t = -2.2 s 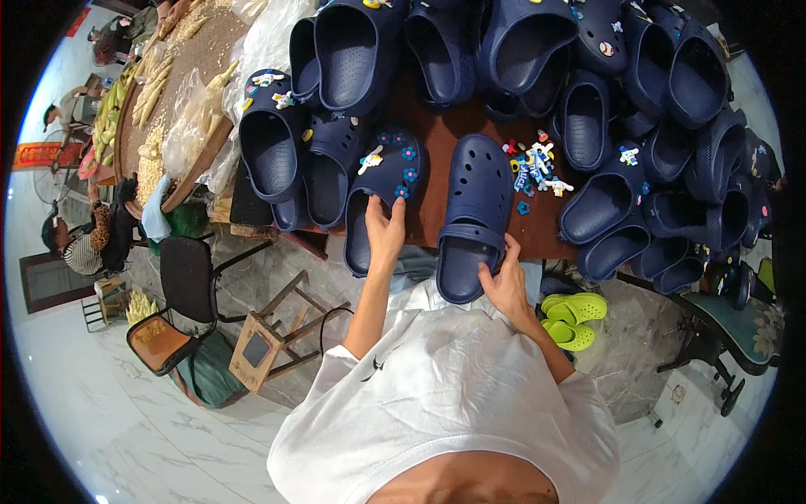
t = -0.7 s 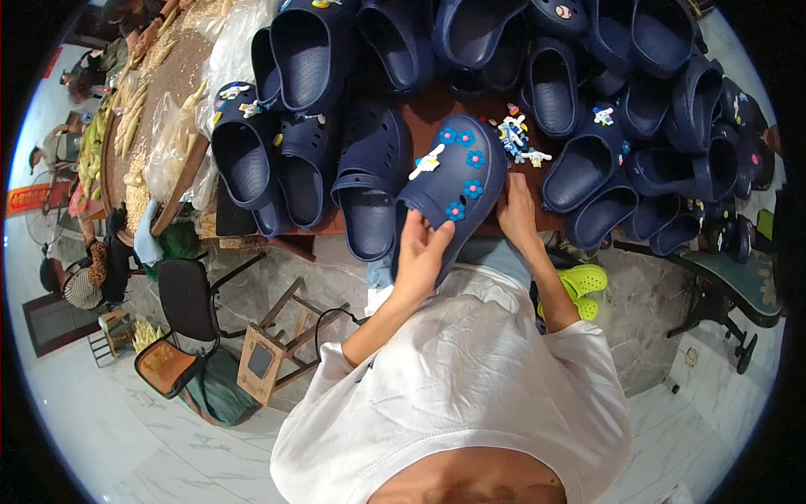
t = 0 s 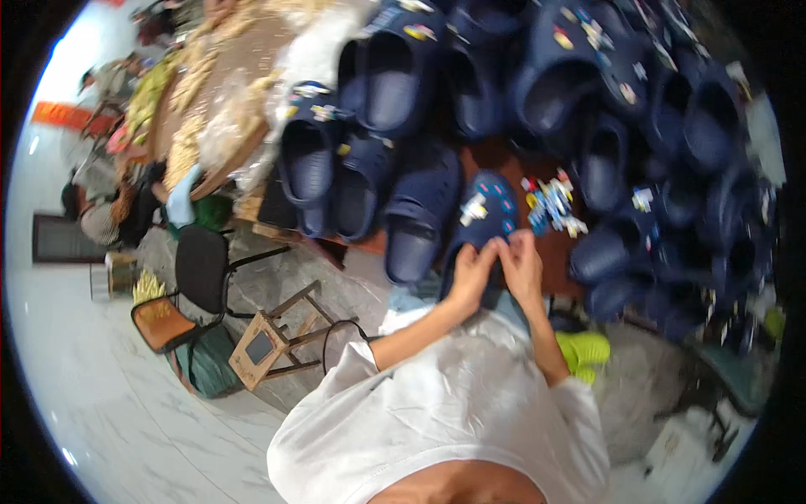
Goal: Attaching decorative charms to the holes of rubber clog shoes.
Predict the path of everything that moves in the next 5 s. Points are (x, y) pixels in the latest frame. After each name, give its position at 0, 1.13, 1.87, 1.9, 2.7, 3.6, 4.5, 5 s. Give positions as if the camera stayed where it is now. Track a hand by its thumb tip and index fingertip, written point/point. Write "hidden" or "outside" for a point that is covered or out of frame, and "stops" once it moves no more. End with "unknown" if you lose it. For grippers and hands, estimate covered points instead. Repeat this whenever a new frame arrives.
strapless navy clog, blue flower design: (481, 231) (477, 245) (484, 254) stops
left hand: (494, 243)/(497, 241) (496, 277)/(490, 267) (495, 223)/(482, 195) (494, 222)/(482, 195) (486, 221)/(480, 199) (484, 212)/(479, 201) (493, 209)/(481, 203) (482, 206)/(477, 198)
right hand: (497, 242)/(513, 239) (539, 212)/(548, 210) (511, 220)/(521, 219) (512, 220)/(521, 219) (534, 211)/(533, 210) (507, 199)/(521, 191) (521, 196)/(530, 188) (500, 192)/(507, 179)

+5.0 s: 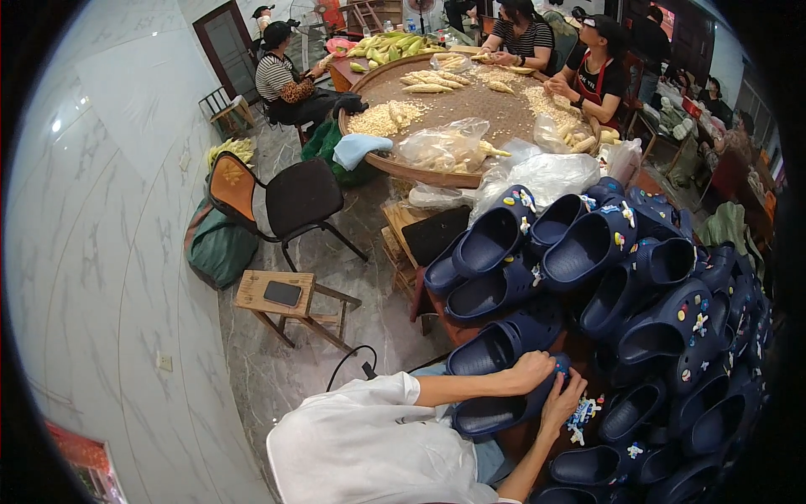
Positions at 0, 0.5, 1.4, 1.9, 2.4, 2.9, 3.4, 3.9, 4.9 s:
left hand: (541, 373)/(543, 365) (539, 373)/(549, 361) (553, 371)/(560, 363) (556, 374)/(562, 363) (557, 373)/(560, 361) (557, 369)/(559, 360) (558, 374)/(560, 350) (556, 368)/(558, 359) (563, 368)/(565, 359)
right hand: (562, 374)/(572, 370) (563, 371)/(574, 368) (563, 375)/(575, 371) (569, 372)/(574, 369) (574, 381)/(580, 376) (571, 391)/(579, 387) (571, 389)/(580, 386) (566, 379)/(574, 373) (561, 379)/(574, 370)

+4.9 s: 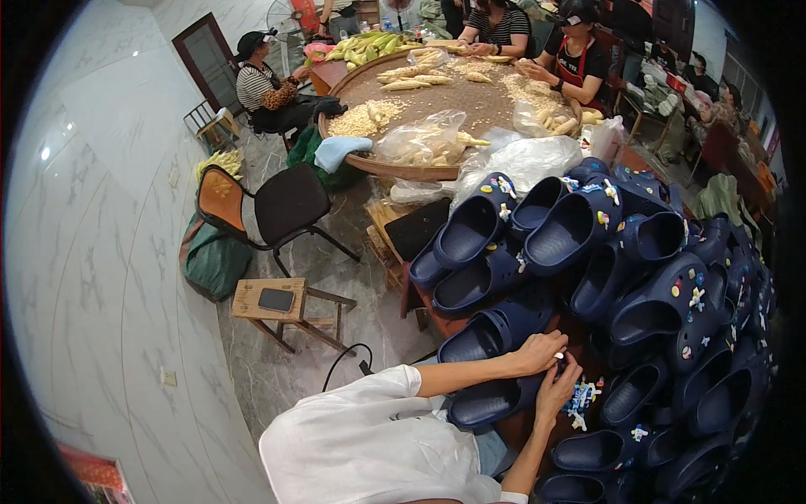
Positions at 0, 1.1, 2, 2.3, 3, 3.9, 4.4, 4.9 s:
strapless navy clog, blue flower design: (506, 392) (515, 378) stops
white cartoon charm: (559, 357) (575, 381) hidden hidden hidden hidden hidden hidden
left hand: (558, 353)/(559, 343) (578, 391)/(579, 371) (574, 392)/(577, 373) (561, 401)/(576, 380) (543, 405)/(553, 395) (542, 409)/(549, 400) (511, 368)/(526, 364) (496, 343)/(493, 335)
right hand: (557, 364)/(569, 354) (574, 383)/(583, 371) (574, 383)/(577, 373) (578, 389)/(584, 380) (581, 385)/(591, 373) (575, 391)/(582, 383) (552, 395)/(561, 386) (511, 404)/(537, 386)

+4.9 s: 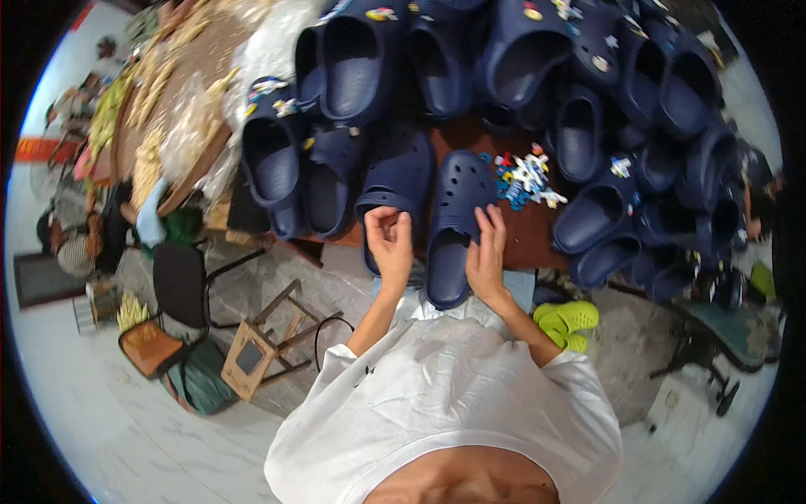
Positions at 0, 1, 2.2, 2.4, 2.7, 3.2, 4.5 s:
strapless navy clog, blue flower design: (457, 227) (621, 252) (548, 370) (554, 370) (581, 352) (611, 303) (611, 303)
left hand: (401, 214)/(392, 211) (402, 195)/(407, 194) (405, 194)/(391, 199) (402, 193)/(389, 198) (398, 198)/(383, 203) (402, 196)/(392, 201) (413, 209)/(410, 204)
right hand: (475, 244)/(479, 210) (616, 287)/(646, 267) (538, 388)/(533, 392) (550, 387)/(544, 390) (563, 358)/(567, 370) (533, 341)/(539, 349) (532, 277)/(533, 269)

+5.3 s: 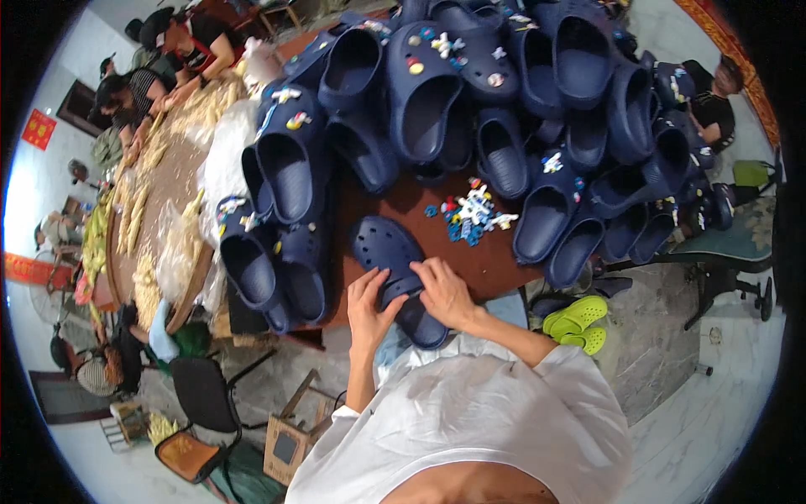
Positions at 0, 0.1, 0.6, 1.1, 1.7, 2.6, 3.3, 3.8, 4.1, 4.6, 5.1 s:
navy clog with heel strap: (397, 277) (401, 278) (400, 276) (402, 275) (401, 278) (406, 277) (404, 276) (371, 280) (367, 277) (364, 274) (358, 282)
plain strapless navy clog: (582, 53) (582, 53) (582, 53) (582, 53) (582, 53) (582, 53) (584, 63) (477, 239) (441, 265) (434, 267) (434, 263)
left hand: (402, 298)/(382, 271) (403, 296)/(390, 271) (393, 291)/(390, 272) (397, 286)/(389, 273) (394, 295)/(388, 275) (394, 314)/(386, 301) (431, 286)/(415, 277) (391, 283)/(378, 280) (389, 277)/(373, 273) (394, 280)/(376, 272) (367, 298)/(363, 304)
right hand: (425, 292)/(416, 264) (427, 293)/(418, 265) (409, 295)/(408, 263) (412, 289)/(411, 262) (430, 294)/(419, 267) (574, 116)/(580, 118) (586, 118)/(578, 115) (503, 321)/(509, 291) (475, 330)/(473, 308) (461, 323)/(462, 303) (458, 316)/(461, 300)

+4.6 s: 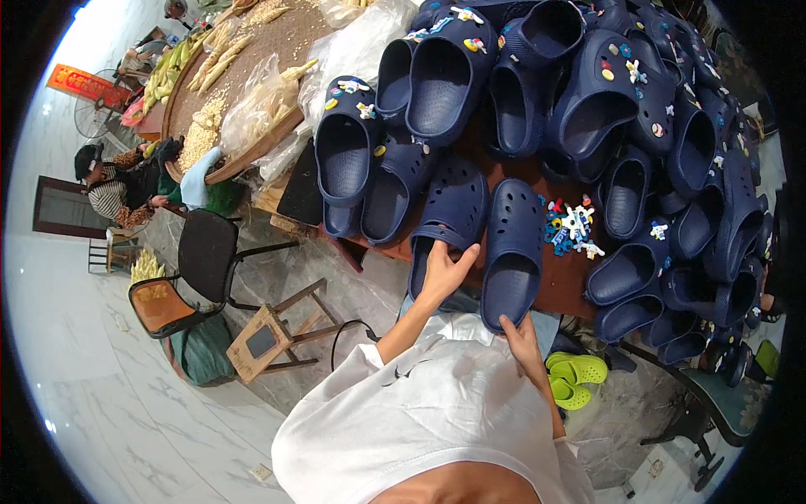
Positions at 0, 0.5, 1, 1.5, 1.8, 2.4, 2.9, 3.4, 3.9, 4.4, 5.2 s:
navy clog with heel strap: (450, 224) (448, 230) (448, 230) (448, 230) (447, 231) (461, 242) (515, 258) (517, 263) (515, 257) (511, 250) (523, 250)
plain strapless navy clog: (513, 253) (513, 250) (511, 245) (511, 241) (511, 241) (520, 244) (574, 252) (579, 258) (572, 261) (577, 251) (622, 400)
navy clog with cartoon charms: (346, 141) (346, 141) (346, 141) (348, 133) (346, 134) (328, 172) (401, 215) (454, 230) (453, 205) (435, 196) (435, 196)
left hand: (475, 246)/(459, 228) (446, 249)/(438, 252) (383, 166)/(361, 146) (384, 152)/(364, 134) (374, 148)/(362, 136) (343, 203)/(330, 189) (416, 258)/(408, 251) (469, 257)/(463, 243) (460, 235)/(454, 211) (464, 254)/(463, 220) (486, 251)/(479, 230)
right hand: (502, 317)/(511, 299) (502, 309)/(510, 296) (485, 296)/(503, 276) (454, 271)/(497, 250) (460, 261)/(498, 245) (484, 259)/(511, 237) (535, 293)/(566, 267) (541, 295)/(571, 272) (530, 284)/(558, 264) (503, 282)/(534, 270) (639, 416)/(632, 405)

